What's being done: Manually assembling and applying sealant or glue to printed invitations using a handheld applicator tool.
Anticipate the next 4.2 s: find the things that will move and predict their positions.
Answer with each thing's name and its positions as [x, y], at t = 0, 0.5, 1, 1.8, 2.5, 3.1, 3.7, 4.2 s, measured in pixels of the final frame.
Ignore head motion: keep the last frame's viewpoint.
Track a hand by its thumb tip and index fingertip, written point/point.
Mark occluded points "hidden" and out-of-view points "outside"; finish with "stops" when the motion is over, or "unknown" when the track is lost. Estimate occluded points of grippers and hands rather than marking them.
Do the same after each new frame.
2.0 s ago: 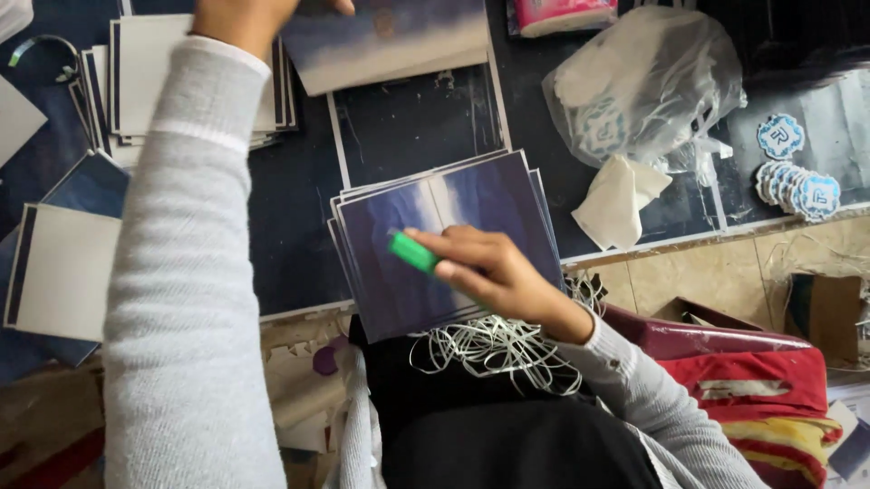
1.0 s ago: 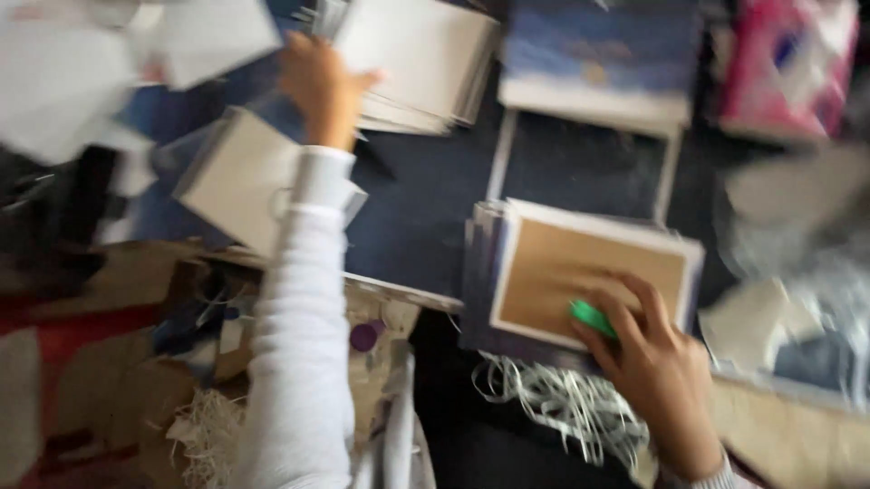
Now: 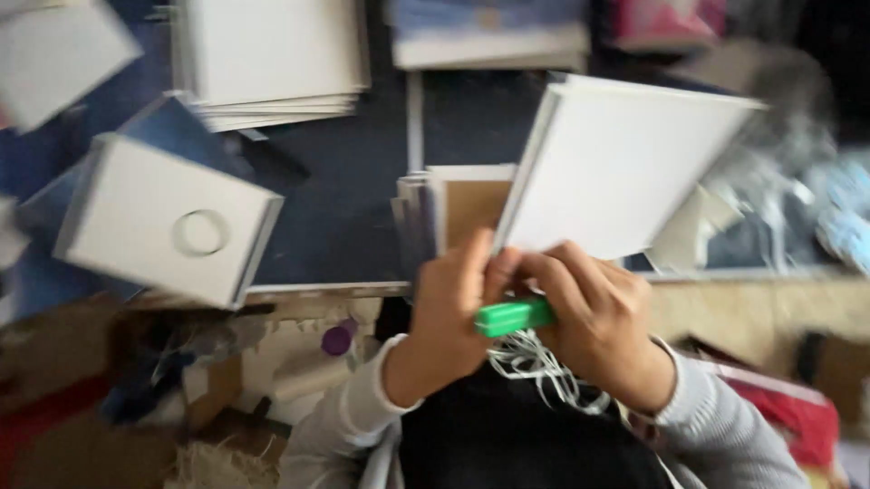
green handheld tool: [517, 316] [784, 256] [656, 383] [672, 346] [693, 299] [617, 241] stops
blue gatefold invitation card: [618, 170] [545, 235] [670, 209] [764, 189] [546, 212] [525, 198] [520, 198] [524, 181]
left hand: [513, 258]/[499, 270] [456, 235]/[416, 283] unknown
right hand: [531, 273]/[525, 274] [673, 296]/[691, 258] [642, 412]/[635, 390] [868, 244]/outside [625, 266]/[674, 222] [587, 222]/[608, 191] stops

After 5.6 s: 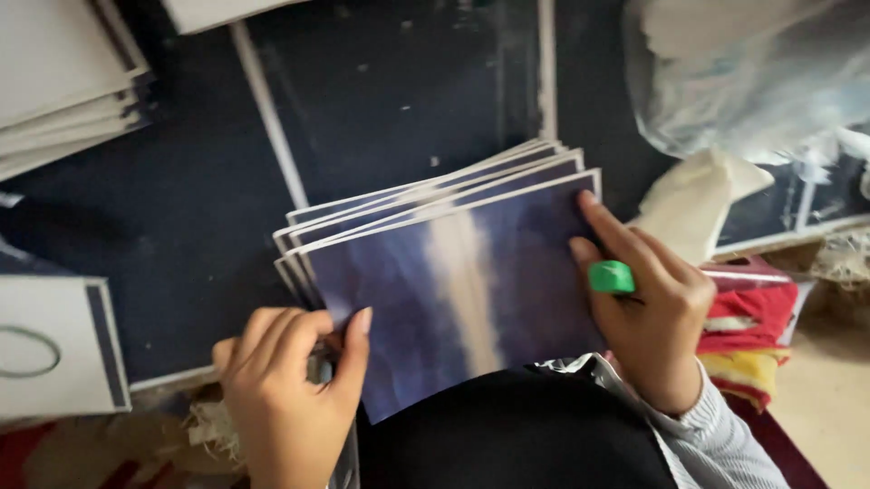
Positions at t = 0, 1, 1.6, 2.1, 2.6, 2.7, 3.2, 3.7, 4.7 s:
green handheld tool: [612, 277] [610, 253] [684, 260] [676, 268] [670, 259] [695, 255] [565, 154] [311, 276] [525, 315]
blue gatefold invitation card: [459, 292] [467, 289] [472, 294] [471, 282] [473, 278] [451, 265] [454, 273] [485, 279] [454, 357]
left hand: [361, 309]/[338, 353] [370, 301]/[329, 350] [372, 296]/[335, 335] [355, 297]/[326, 327] [358, 296]/[327, 331] [363, 298]/[328, 335] [371, 308]/[327, 348] [399, 383]/[350, 407] outside/[399, 461]
right hand: [580, 238]/[591, 202] [575, 230]/[587, 188] [604, 272]/[609, 196] [602, 307]/[612, 309] [605, 296]/[681, 275] [664, 293]/[711, 226] [590, 150]/[576, 137] [375, 257]/[287, 272] [478, 363]/[544, 294]

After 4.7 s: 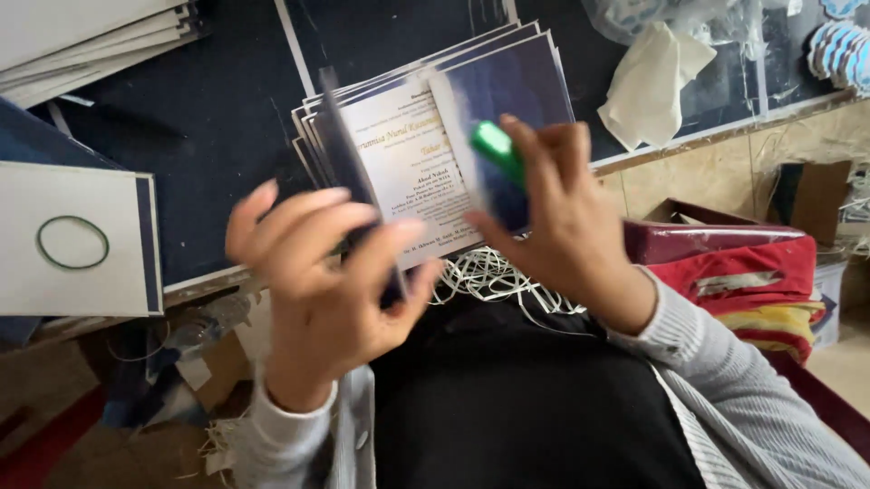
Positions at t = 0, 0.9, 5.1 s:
green handheld tool: [499, 149] [354, 182] [520, 167]
blue gatefold invitation card: [435, 163] [451, 151] hidden
left hand: [442, 266]/[389, 230] [366, 258]/[322, 232] [332, 212]/[371, 134]
right hand: [465, 212]/[510, 121] [389, 221]/[361, 170] [536, 186]/[531, 139]

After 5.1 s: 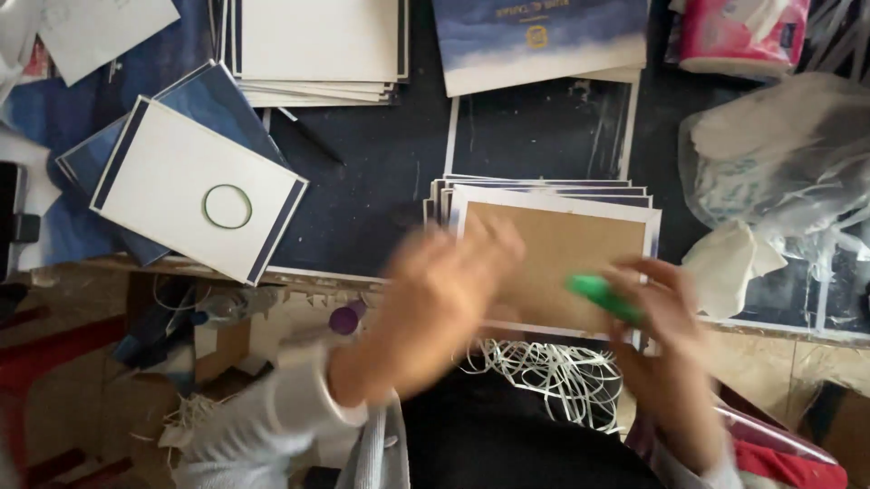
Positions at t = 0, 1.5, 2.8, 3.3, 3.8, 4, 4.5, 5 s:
green handheld tool: [605, 296] [609, 304] [610, 428] [858, 399] outside outside [682, 310] [659, 281]
blue gatefold invitation card: [319, 38] [340, 27] hidden [630, 238] [651, 209] [645, 226] [565, 224] [557, 218]
left hand: [452, 273]/[512, 232] [238, 42]/[239, 45] unknown
right hand: [612, 316]/[624, 279] [556, 271]/[574, 229] [618, 459]/[599, 406] [768, 325]/[835, 302] [834, 253]/outside [765, 258]/[810, 211] [633, 270]/[672, 238] [628, 247]/[651, 219]

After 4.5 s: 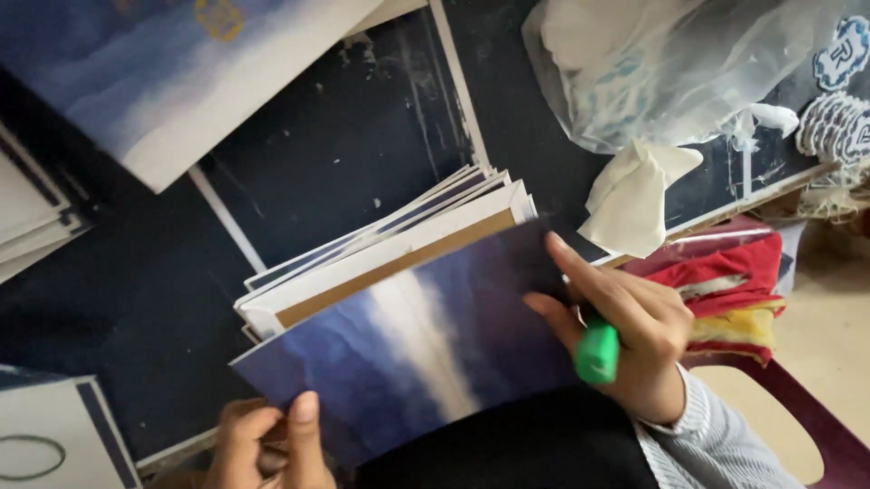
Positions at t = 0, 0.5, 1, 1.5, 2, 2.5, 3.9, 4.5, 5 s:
green handheld tool: [597, 350] [562, 315] [562, 311] [588, 292] [570, 297] [558, 292] [550, 334] [259, 384] [405, 459]
blue gatefold invitation card: [415, 340] [404, 298] [398, 300] [411, 321] [399, 317] [402, 315] outside outside outside
left hand: [307, 393]/[289, 425] [303, 367]/[280, 398] [305, 364]/[282, 391] [298, 349]/[284, 387] [312, 342]/[294, 375] [313, 339]/[296, 375] [360, 361]/[287, 392] [355, 412]/[282, 399] [297, 412]/[247, 377]
right hand: [530, 294]/[560, 247] [515, 261]/[527, 220] [516, 260]/[526, 220] [528, 243]/[538, 208] [527, 251]/[532, 216] [522, 248]/[526, 211] [565, 324]/[555, 323] [308, 340]/[224, 371] [472, 422]/[426, 425]

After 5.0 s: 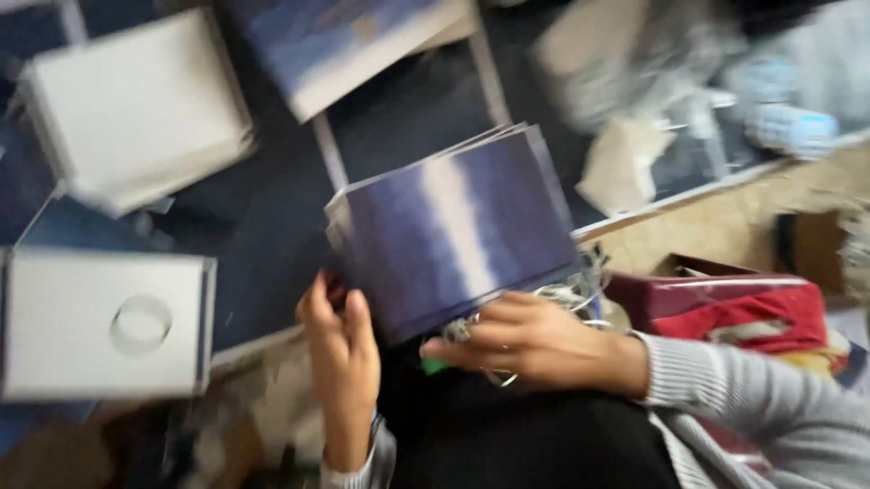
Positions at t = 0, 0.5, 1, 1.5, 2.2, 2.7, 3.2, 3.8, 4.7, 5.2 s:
green handheld tool: [438, 361] [584, 179] [605, 174] [629, 168] [548, 193] [623, 262] [433, 263] [424, 256] [407, 242] [710, 284]
blue gatefold invitation card: [455, 231] [513, 208] [513, 208] [513, 208] [450, 208] [447, 234] [443, 228] [488, 212] [448, 204] [448, 204]
blue cover with brown cardboard back: [347, 43] [347, 43] [347, 43] [347, 43] [347, 43] [347, 43] [347, 43] [347, 43] [369, 9] [419, 135]
left hand: [357, 302]/[323, 277] [324, 218]/[282, 198] [359, 45]/outside [493, 234]/[489, 211] [385, 297]/[293, 231] [459, 359]/[340, 260] [389, 318]/[345, 309] [461, 367]/[382, 244] [345, 48]/outside [431, 193]/[425, 179]
right hand: [498, 336]/[458, 328] [567, 189]/[575, 161] [747, 142]/[733, 153] [604, 180]/[609, 143] [510, 221]/[586, 150] [599, 266]/[598, 235] [501, 290]/[474, 256] [482, 331]/[471, 318] [431, 255]/[400, 216] [677, 273]/[651, 237]

